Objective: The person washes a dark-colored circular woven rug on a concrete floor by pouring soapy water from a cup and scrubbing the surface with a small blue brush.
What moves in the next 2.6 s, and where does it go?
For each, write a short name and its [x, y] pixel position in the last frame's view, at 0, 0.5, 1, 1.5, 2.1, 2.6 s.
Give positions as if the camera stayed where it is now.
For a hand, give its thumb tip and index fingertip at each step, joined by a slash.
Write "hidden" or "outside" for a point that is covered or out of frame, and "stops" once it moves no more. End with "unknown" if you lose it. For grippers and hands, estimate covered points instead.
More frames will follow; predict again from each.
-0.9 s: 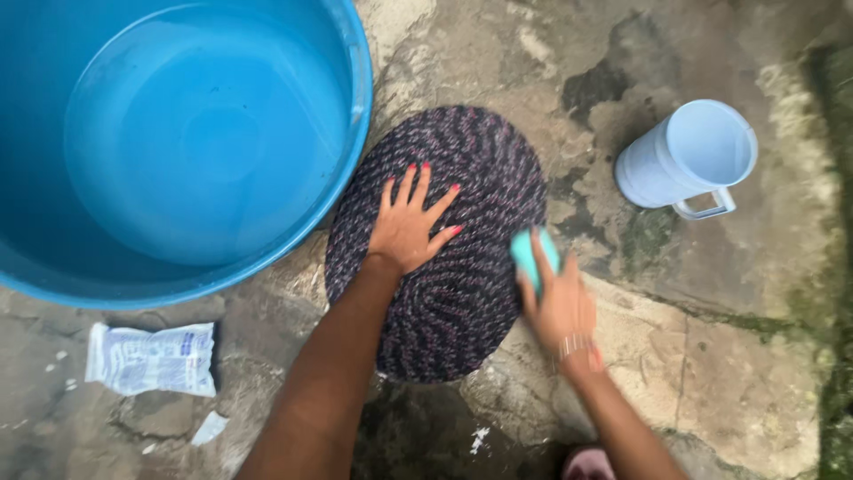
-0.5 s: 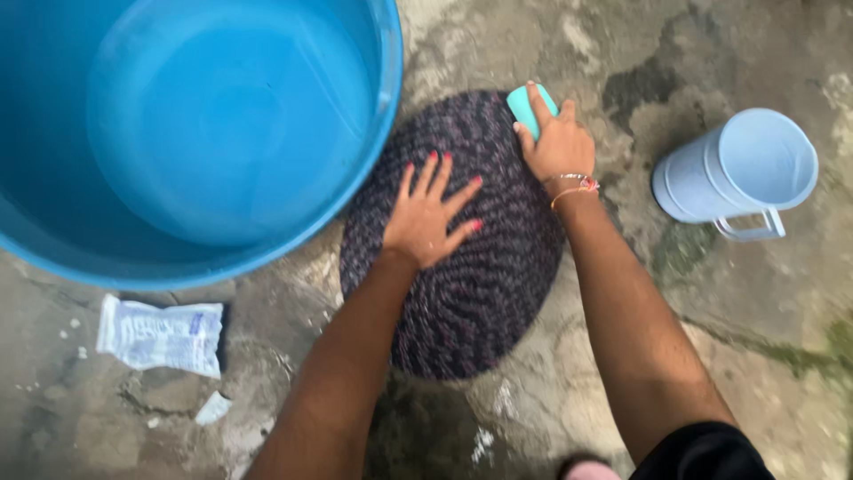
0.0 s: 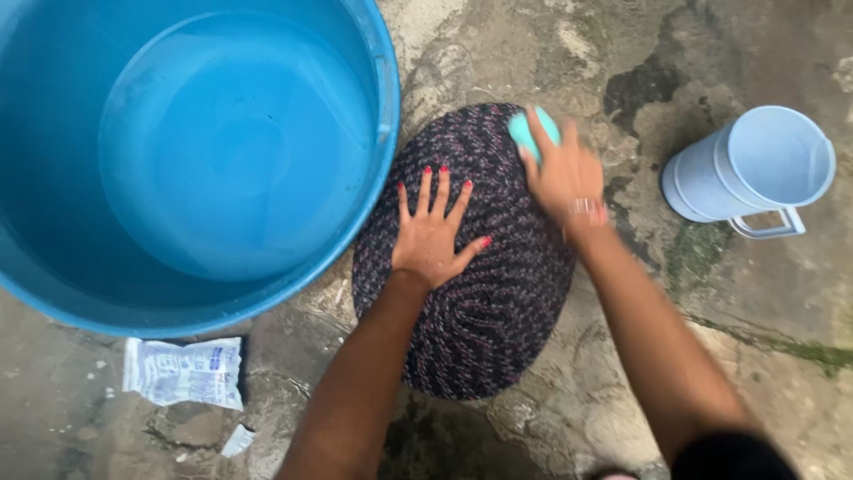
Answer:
small turquoise scrub brush: [533, 131] [613, 247] [570, 142] [591, 302] [609, 195] [582, 255]
left hand: [486, 240]/[467, 180] [487, 237]/[471, 182] [489, 239]/[474, 184] [497, 279]/[468, 221] [539, 271]/[504, 228] [476, 262]/[447, 213]
right hand: [525, 159]/[531, 114] [596, 257]/[610, 213] [555, 164]/[562, 117] [586, 329]/[605, 282] [596, 221]/[617, 165] [579, 285]/[596, 245]

